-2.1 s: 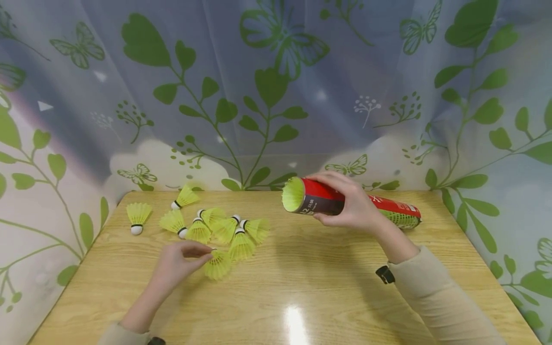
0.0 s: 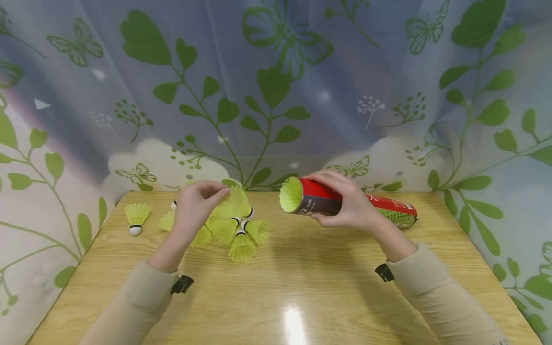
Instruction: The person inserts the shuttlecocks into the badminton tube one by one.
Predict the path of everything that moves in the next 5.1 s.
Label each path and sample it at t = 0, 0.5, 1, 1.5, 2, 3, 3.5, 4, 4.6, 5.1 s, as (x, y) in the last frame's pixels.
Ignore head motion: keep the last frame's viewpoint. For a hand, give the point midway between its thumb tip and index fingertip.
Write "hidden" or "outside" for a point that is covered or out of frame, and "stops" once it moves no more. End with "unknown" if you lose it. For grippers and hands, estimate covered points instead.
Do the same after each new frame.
yellow shuttlecock: (235, 204) (248, 186) (262, 185) (280, 188) (286, 193) (290, 197) (289, 199) (289, 198) hidden hidden
left hand: (232, 189) (240, 170) (254, 168) (272, 172) (278, 180) (286, 188) (286, 190) (282, 189) (270, 196) (254, 214)

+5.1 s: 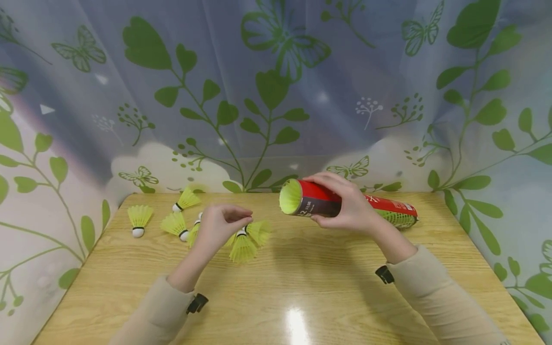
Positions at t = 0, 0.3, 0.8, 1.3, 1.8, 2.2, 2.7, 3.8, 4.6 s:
yellow shuttlecock: (242, 247) (242, 247) (242, 247) (244, 251) (241, 247) (237, 244) (229, 244) (231, 215) (243, 196)
left hand: (254, 215) (249, 224) (245, 236) (242, 240) (237, 238) (232, 234) (225, 228) (225, 200) (234, 180)

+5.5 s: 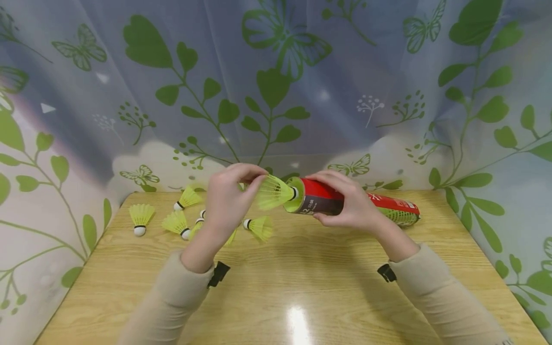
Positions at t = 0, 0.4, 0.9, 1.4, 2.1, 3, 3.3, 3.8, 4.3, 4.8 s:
yellow shuttlecock: (276, 194) (284, 196) (289, 197) (293, 197) (292, 198) (294, 196) hidden hidden hidden hidden
left hand: (267, 174) (276, 177) (282, 183) (286, 185) (292, 185) (280, 187) (274, 193) (269, 204) (268, 215) (267, 218)

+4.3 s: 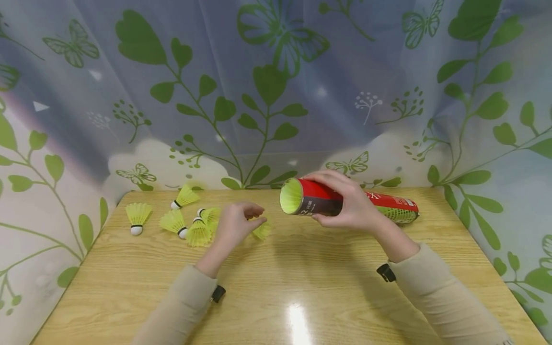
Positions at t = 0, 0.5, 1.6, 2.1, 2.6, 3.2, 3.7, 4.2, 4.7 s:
yellow shuttlecock: (261, 230) (261, 230) (249, 229) (236, 222) (241, 217) (245, 203) (253, 195) (271, 193) (288, 197)
left hand: (266, 213) (265, 217) (248, 216) (236, 207) (236, 201) (234, 191) (240, 181) (258, 175) (273, 183)

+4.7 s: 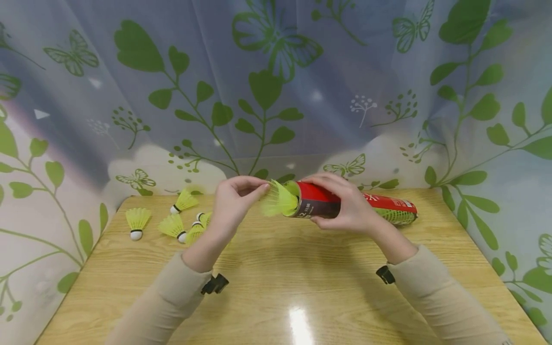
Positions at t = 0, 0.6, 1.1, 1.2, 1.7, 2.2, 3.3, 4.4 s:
left hand: (270, 186) (277, 189) (284, 189) (285, 189) (286, 190) (281, 188) (233, 209) (217, 221)

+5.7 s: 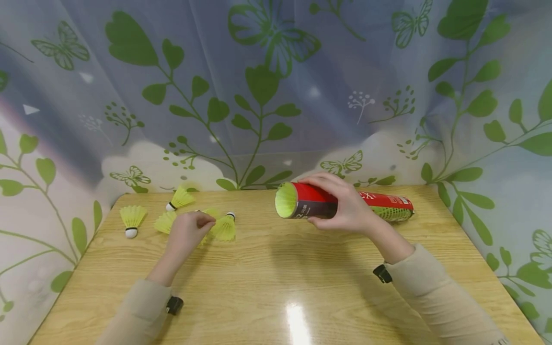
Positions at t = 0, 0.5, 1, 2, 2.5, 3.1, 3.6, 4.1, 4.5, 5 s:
yellow shuttlecock: (224, 227) (221, 227) (227, 221) (251, 198) (269, 205) (278, 204) (283, 203) stops
left hand: (218, 219) (214, 215) (218, 211) (236, 188) (254, 192) (268, 191) (277, 191) (284, 190) (284, 189) (271, 190)

